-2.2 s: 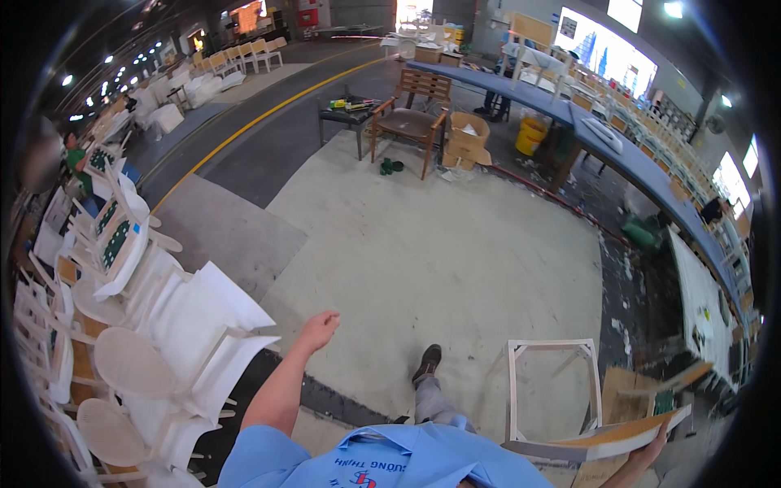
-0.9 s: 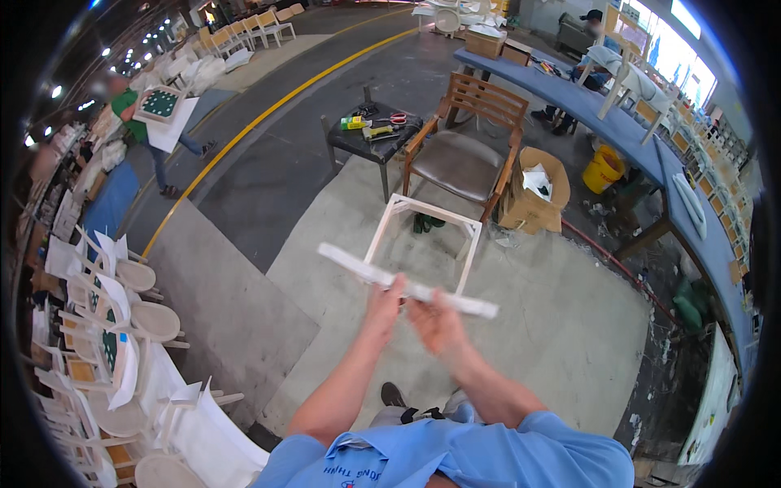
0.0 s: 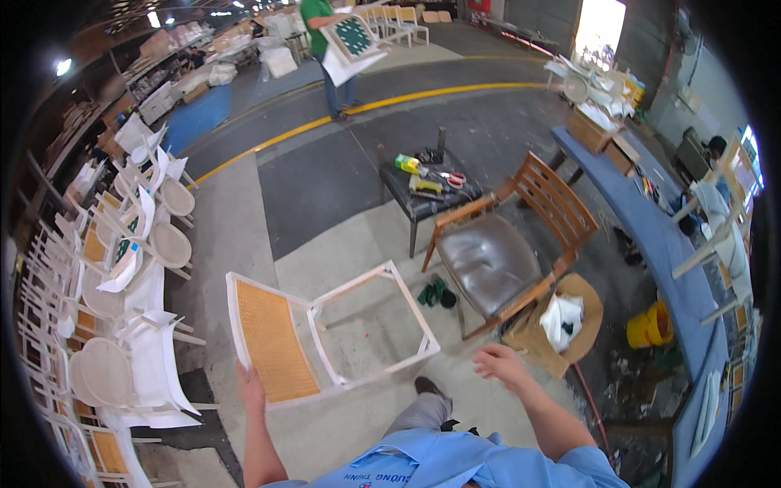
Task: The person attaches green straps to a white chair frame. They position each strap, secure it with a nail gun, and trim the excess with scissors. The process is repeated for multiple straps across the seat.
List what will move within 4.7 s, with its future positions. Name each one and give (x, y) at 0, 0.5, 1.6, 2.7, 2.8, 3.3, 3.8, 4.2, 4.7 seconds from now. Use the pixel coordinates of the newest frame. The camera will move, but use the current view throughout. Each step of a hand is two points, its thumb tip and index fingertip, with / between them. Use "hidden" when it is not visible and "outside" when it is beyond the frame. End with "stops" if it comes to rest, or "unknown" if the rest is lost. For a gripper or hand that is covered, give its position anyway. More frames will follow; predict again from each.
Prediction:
white chair frame with cane back: (317, 335) (316, 338) (337, 358) (327, 342) stops
green webbing strap roll: (436, 293) (436, 293) (436, 293) (426, 286) (420, 283) (404, 284) (425, 294) (420, 297) (429, 281)
left hand: (251, 361)/(236, 355) (243, 361)/(229, 353) (433, 312)/(416, 316) (414, 306)/(410, 316) (415, 302)/(409, 311) (416, 293)/(403, 301) (444, 283)/(443, 280) (423, 292)/(414, 291) (414, 286)/(411, 277)
right hand: (479, 356)/(477, 353) (485, 313)/(486, 311) (438, 288)/(433, 290) (415, 281)/(413, 288) (405, 276)/(401, 282) (383, 282)/(378, 286) (389, 288)/(383, 294) (419, 296)/(414, 307) (420, 289)/(404, 302)

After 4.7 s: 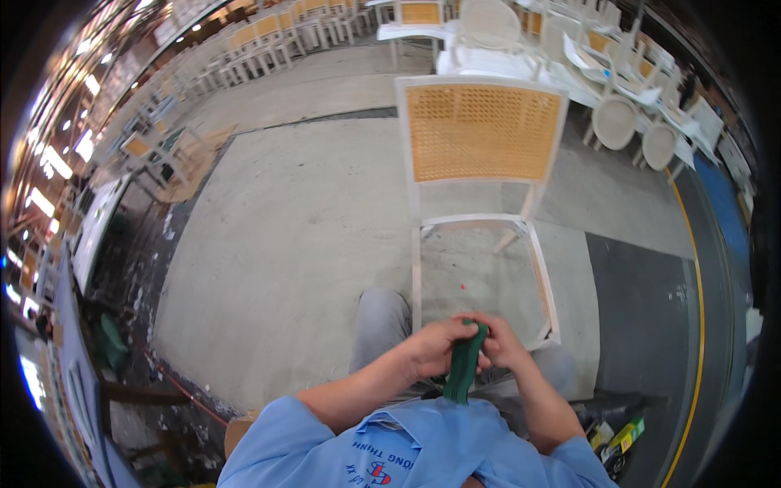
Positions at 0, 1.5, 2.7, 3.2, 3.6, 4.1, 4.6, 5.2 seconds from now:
green webbing strap roll: (465, 357) (469, 324) (449, 301) (448, 295) (448, 296) (445, 293) (436, 302) (447, 306)
yellow pneumatic nail gun: (599, 434) (599, 434) (599, 434) (599, 434) (599, 434) (599, 434) (599, 434) (624, 399)
left hand: (471, 322)/(488, 330) (463, 291)/(463, 279) (441, 258)/(441, 253) (429, 236)/(407, 236) (432, 231)/(414, 234) (433, 227)/(420, 234) (433, 216)/(429, 228) (431, 231)/(418, 240)
right hand: (465, 342)/(462, 309) (471, 311)/(473, 300) (454, 256)/(454, 251) (440, 226)/(441, 227) (438, 226)/(441, 224) (443, 223)/(446, 217) (597, 418)/(600, 420) (615, 402)/(628, 389)

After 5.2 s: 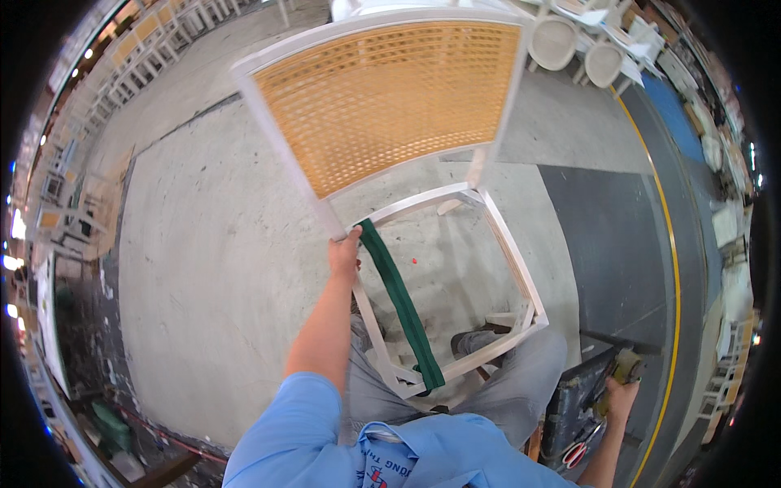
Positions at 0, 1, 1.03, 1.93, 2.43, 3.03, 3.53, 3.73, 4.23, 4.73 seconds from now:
green webbing strap roll: (404, 305) (418, 300) (417, 300) (422, 297) (420, 297) (416, 291) (405, 300) (403, 298) (405, 309) (404, 295)
yellow pneumatic nail gun: (620, 376) (390, 240) (390, 239) (382, 238) (389, 236) (424, 245) (635, 409) (618, 420) (591, 411) (591, 411)
left hand: (361, 225)/(349, 236) (370, 232)/(353, 244) (370, 232)/(353, 243) (371, 234)/(347, 233) (370, 233)/(344, 235) (369, 224)/(344, 226) (371, 238)/(359, 231) (402, 275)/(405, 280) (425, 348)/(442, 355) (423, 332)/(438, 335)
right hand: (610, 376)/(622, 359) (374, 227)/(383, 227) (374, 227)/(383, 228) (367, 229)/(375, 231) (374, 226)/(383, 228) (417, 229)/(422, 229) (639, 382)/(636, 383) (629, 396)/(623, 396) (612, 398)/(614, 400) (599, 369)/(605, 358)

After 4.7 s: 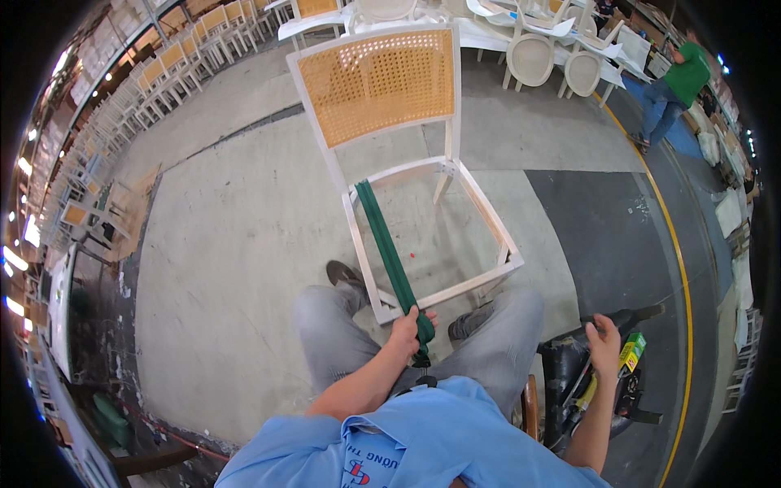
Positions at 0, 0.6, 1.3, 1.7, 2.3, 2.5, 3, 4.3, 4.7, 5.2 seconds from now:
green webbing strap roll: (395, 268) (397, 275) (389, 261) (390, 256) (386, 257) (383, 271) (371, 288) (384, 270) (394, 263) (408, 255)
yellow pneumatic nail gun: (586, 388) (586, 388) (586, 388) (586, 388) (586, 388) (586, 388) (586, 388) (586, 388) (596, 394) (522, 307)
left hand: (413, 301)/(428, 307) (423, 323)/(433, 331) (417, 313)/(406, 268) (416, 317)/(403, 272) (414, 319)/(398, 270) (374, 283)/(350, 268) (399, 299)/(399, 307) (405, 281)/(404, 286) (409, 281)/(411, 284) (415, 283)/(419, 286)
right hand: (588, 325)/(595, 315) (407, 317)/(410, 326) (408, 325)/(408, 316) (422, 308)/(412, 325) (410, 292)/(400, 297) (411, 311)/(404, 314) (402, 314)/(399, 318) (586, 344)/(589, 345) (589, 389)/(600, 381) (514, 305)/(520, 297)

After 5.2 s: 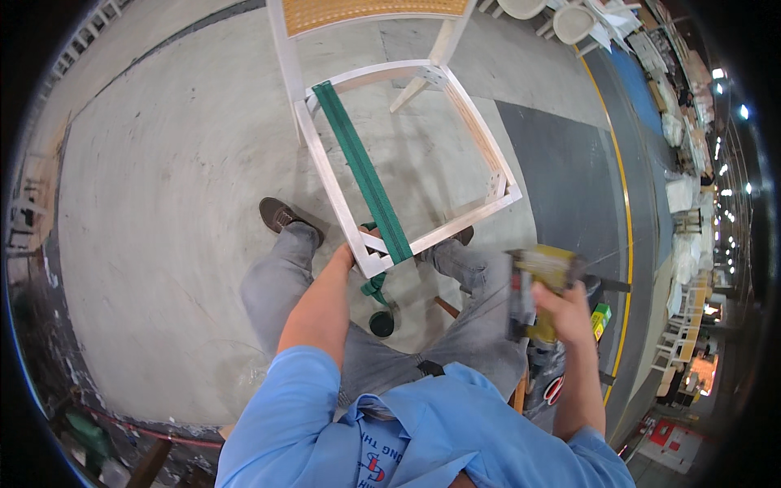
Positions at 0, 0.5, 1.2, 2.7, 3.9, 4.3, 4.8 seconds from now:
green webbing strap roll: (370, 189) (377, 182) (375, 181) (379, 214) (380, 212) (374, 208) (383, 222)
yellow pneumatic nail gun: (542, 293) (444, 276) (433, 279) (472, 281) (430, 274) (585, 307) (566, 347)
left hand: (381, 227)/(384, 229) (387, 226)/(390, 227) (391, 223)/(395, 224) (390, 232)/(397, 244) (386, 215)/(396, 223) (385, 241)/(388, 246) (383, 273)/(380, 261)
right hand: (534, 290)/(534, 276) (420, 265)/(430, 264) (408, 274)/(418, 270) (449, 270)/(452, 268) (408, 271)/(418, 267) (577, 291)/(574, 288) (576, 329)/(564, 330)

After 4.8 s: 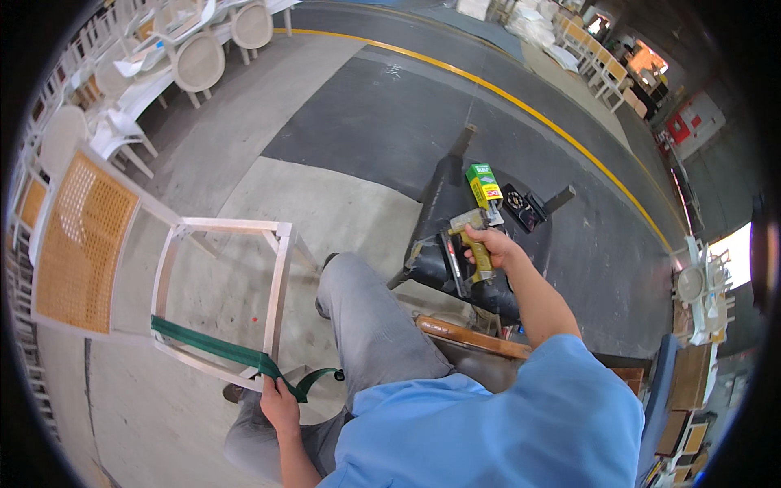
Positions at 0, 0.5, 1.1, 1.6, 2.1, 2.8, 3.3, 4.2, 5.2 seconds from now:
green webbing strap roll: (244, 355) (238, 356) (233, 356) (232, 357) (232, 356) (288, 340) (311, 360) (203, 360) (279, 371)
red and white scissors: hidden (515, 269) (474, 253) (249, 337) (246, 342) (392, 264) (513, 282) (498, 284) (498, 284)
left hand: (279, 378)/(272, 372) (276, 379)/(274, 378) (243, 368)/(252, 366) (247, 369)/(255, 364) (247, 369)/(256, 367) (284, 339)/(276, 326) (301, 371)/(294, 362) (149, 359)/(143, 345) (249, 354)/(255, 354)
right hand: (463, 224)/(461, 235) (514, 273)/(528, 262) (471, 240)/(469, 215) (296, 321)/(277, 317) (285, 324)/(273, 329) (391, 276)/(401, 248) (511, 279)/(520, 265) (277, 380)/(264, 373) (266, 344)/(262, 338)

